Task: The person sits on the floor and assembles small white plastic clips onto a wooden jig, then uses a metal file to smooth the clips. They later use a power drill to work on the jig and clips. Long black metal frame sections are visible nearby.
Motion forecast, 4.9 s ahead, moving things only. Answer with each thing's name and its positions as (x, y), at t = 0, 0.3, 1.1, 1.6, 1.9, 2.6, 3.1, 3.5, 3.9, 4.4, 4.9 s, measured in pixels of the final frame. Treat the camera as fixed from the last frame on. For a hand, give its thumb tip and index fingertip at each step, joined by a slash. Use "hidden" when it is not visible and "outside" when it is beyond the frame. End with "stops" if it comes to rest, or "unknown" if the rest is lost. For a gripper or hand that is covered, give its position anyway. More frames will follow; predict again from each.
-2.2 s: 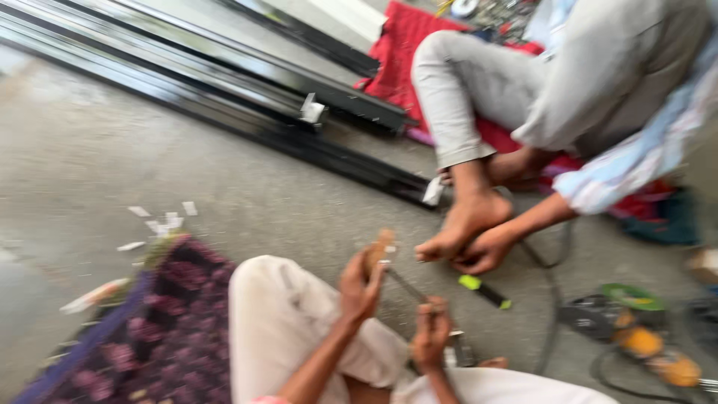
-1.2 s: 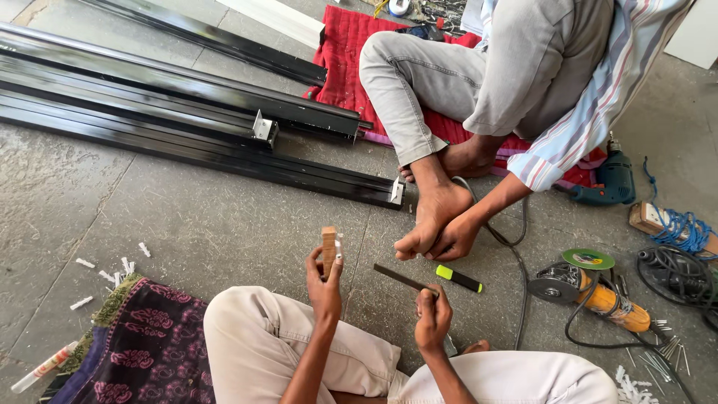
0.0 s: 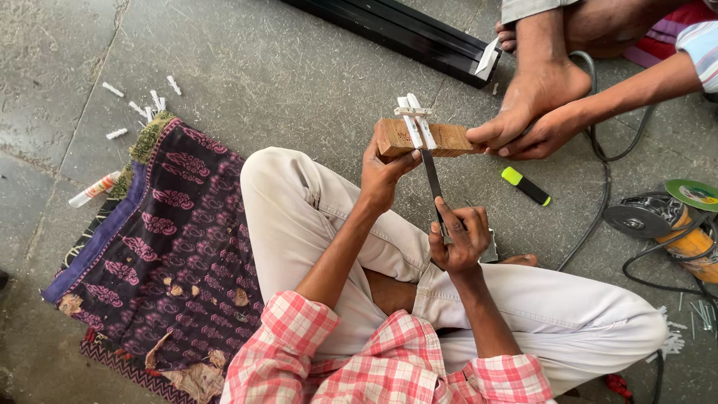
wooden jig with white clips: (424, 137) (424, 132) (419, 135) (427, 136) (429, 138) (431, 137) (429, 139) (425, 150) (418, 153) (408, 150) (402, 147)
flat metal file: (433, 183) (434, 179) (437, 184) (435, 186) (436, 188) (453, 184) (440, 185) (441, 194) (434, 192) (429, 194) (426, 192)
left hand: (416, 154)/(402, 126) (417, 154)/(402, 127) (420, 155)/(399, 125) (423, 160)/(403, 134) (422, 162)/(405, 131) (428, 164)/(409, 136) (429, 170)/(410, 134) (412, 160)/(404, 133) (420, 180)/(404, 142) (412, 169)/(393, 137) (409, 164)/(386, 133)
right hand: (433, 223)/(438, 200) (434, 220)/(437, 199) (442, 217)/(444, 196) (435, 224)/(436, 203) (435, 225)/(434, 207) (466, 215)/(465, 191) (443, 209)/(447, 180) (436, 194)/(440, 169) (432, 202)/(435, 179) (429, 203)/(430, 180) (428, 203)/(430, 183)

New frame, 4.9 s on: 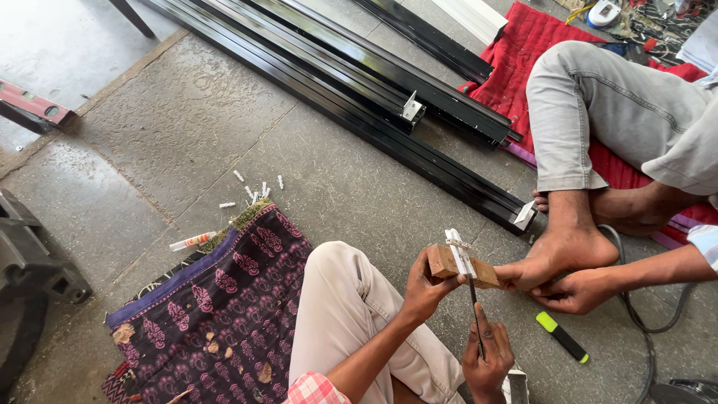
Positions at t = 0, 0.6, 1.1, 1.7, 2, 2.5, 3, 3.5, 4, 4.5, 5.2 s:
wooden jig with white clips: (461, 265) (458, 261) (467, 271) (467, 270) (470, 269) (472, 271) (476, 264) (480, 265) (470, 258) stops
flat metal file: (475, 311) (475, 309) (479, 305) (482, 300) (482, 299) (484, 300) (482, 304) (484, 305) (476, 297) (474, 296) (485, 308)
left hand: (465, 279)/(449, 252) (465, 278)/(449, 251) (468, 280)/(453, 251) (471, 288)/(462, 256) (475, 293)/(462, 259) (471, 284)/(456, 258) (471, 285)/(455, 255) (472, 284)/(454, 257) (462, 280)/(443, 250) (467, 282)/(447, 255) (472, 288)/(457, 256)
right hand: (475, 323)/(479, 303) (476, 325)/(480, 304) (485, 336)/(485, 307) (491, 334)/(489, 304) (488, 330)/(490, 307) (493, 330)/(492, 307) (493, 340)/(488, 312) (496, 341)/(490, 313) (486, 337)/(480, 306) (487, 338)/(484, 310) (488, 330)/(494, 311)

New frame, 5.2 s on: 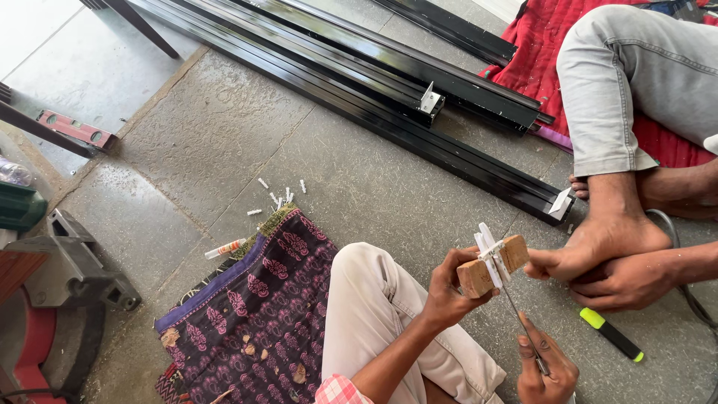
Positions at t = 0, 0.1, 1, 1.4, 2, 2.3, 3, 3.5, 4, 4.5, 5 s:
wooden jig with white clips: (492, 265) (493, 265) (508, 282) (505, 285) (503, 288) (504, 288) (491, 285) (496, 286) (498, 292) (497, 297) (495, 291)
left hand: (499, 292)/(480, 258) (500, 295)/(481, 260) (510, 310)/(498, 270) (505, 316)/(499, 268) (505, 320)/(502, 272) (506, 322)/(504, 272) (500, 313)/(491, 269) (501, 317)/(495, 274) (500, 320)/(503, 276) (494, 326)/(503, 279) (492, 319)/(500, 278)
right hand: (521, 336)/(526, 315) (526, 336)/(531, 316) (515, 326)/(525, 304) (510, 327)/(519, 304) (510, 328)/(518, 304) (512, 328)/(520, 305) (506, 332)/(511, 306) (521, 336)/(520, 308) (516, 343)/(514, 309) (517, 347)/(514, 312) (519, 335)/(519, 311)

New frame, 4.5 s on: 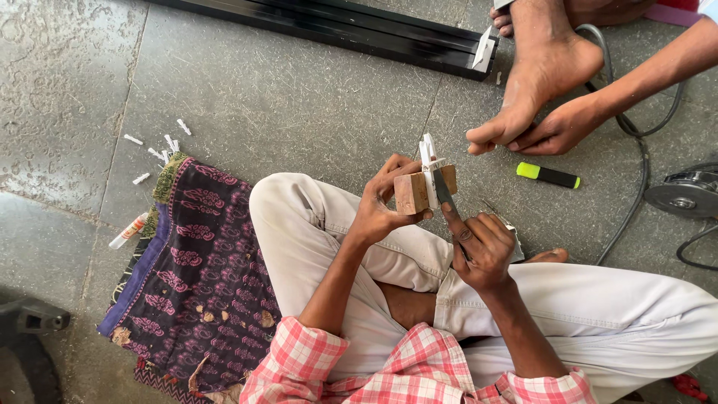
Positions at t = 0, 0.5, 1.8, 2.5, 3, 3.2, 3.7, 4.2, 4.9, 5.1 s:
wooden jig with white clips: (426, 187) (422, 183) (430, 163) (430, 157) (421, 163) (418, 164) (412, 164) (425, 172) (383, 162) (390, 180)
flat metal file: (445, 198) (449, 193) (437, 195) (441, 202) (439, 204) (442, 200) (446, 194) (448, 182) (522, 197) (512, 191)
left hand: (430, 220)/(427, 165) (426, 215)/(424, 164) (420, 196)/(406, 157) (417, 192)/(402, 149) (415, 194)/(394, 150) (418, 189)/(400, 155) (421, 185)/(406, 163) (429, 199)/(422, 156) (369, 143)/(379, 152) (385, 151)/(385, 152)
right hand: (458, 230)/(445, 201) (457, 220)/(450, 196) (458, 229)/(444, 205) (471, 234)/(446, 209) (475, 232)/(445, 211) (477, 231)/(444, 208) (481, 224)/(449, 201) (473, 223)/(451, 193) (518, 206)/(512, 185) (523, 197)/(513, 187)

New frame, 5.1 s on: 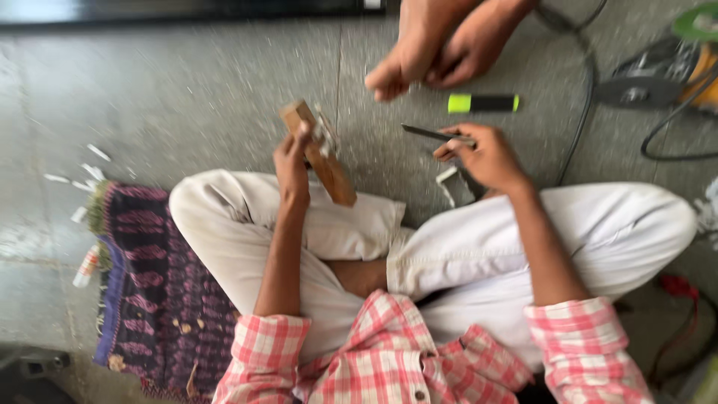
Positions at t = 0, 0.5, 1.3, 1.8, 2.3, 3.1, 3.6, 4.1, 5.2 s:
wooden jig with white clips: (320, 154) (334, 153) (339, 143) (339, 127) (332, 112) (321, 100) (309, 112) (298, 122) (298, 122)
flat metal file: (435, 135) (449, 113) (410, 98) stops
steel drill bit: (435, 150) (435, 150) (433, 151) (357, 104) (342, 103) (345, 98) (339, 115) hidden hidden
small aluminium profile offcut: (455, 186) (455, 186) (455, 186) (455, 186) (455, 186) (455, 186) (455, 186) (424, 170) (385, 153)
left hand: (300, 126)/(310, 126) (313, 124)/(328, 129) (331, 127)/(318, 115) (348, 133)/(327, 95) (356, 131)/(328, 96) (347, 125)/(322, 92) (332, 129)/(310, 99) (341, 144)/(346, 133) (363, 148)/(366, 138)
right hand: (448, 139)/(438, 130) (467, 124)/(473, 109) (440, 155)/(441, 149) (360, 107)/(366, 103) (354, 108)/(351, 101) (352, 97)/(370, 106) (342, 114)/(355, 117) (396, 166)/(411, 150) (385, 154)/(383, 153)

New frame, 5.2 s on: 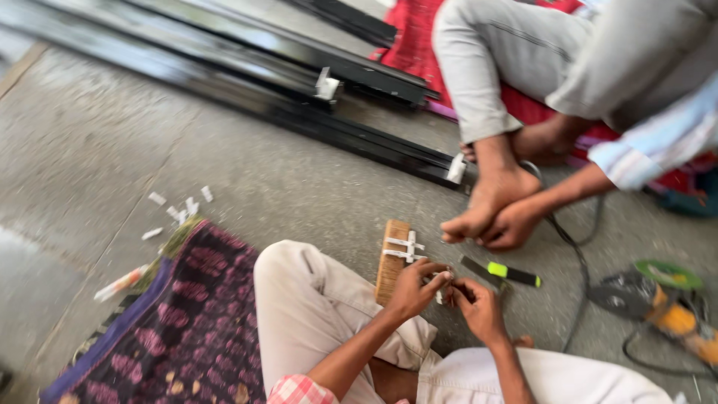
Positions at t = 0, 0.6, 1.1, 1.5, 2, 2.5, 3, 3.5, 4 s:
steel drill bit: hidden (461, 274) (452, 282) (448, 277) (442, 272) (436, 266) (425, 265) hidden hidden
small aluminium profile offcut: (445, 291) (433, 274) (423, 260) (429, 266) (450, 270) stops
left hand: (447, 280)/(445, 273) (431, 301)/(445, 297) (423, 279)/(436, 272) (429, 281)/(440, 271) (444, 283)/(452, 277) (425, 266)/(428, 260) (424, 263)/(428, 263) (429, 274)/(429, 272) (426, 270)/(428, 265)
right hand: (452, 291)/(449, 290) (469, 283)/(476, 280) (464, 285)/(465, 285) (458, 274)/(457, 271) (461, 270)/(463, 263) (447, 280)/(447, 270) (540, 307)/(539, 288) (575, 315)/(583, 322) (676, 265)/(715, 261)

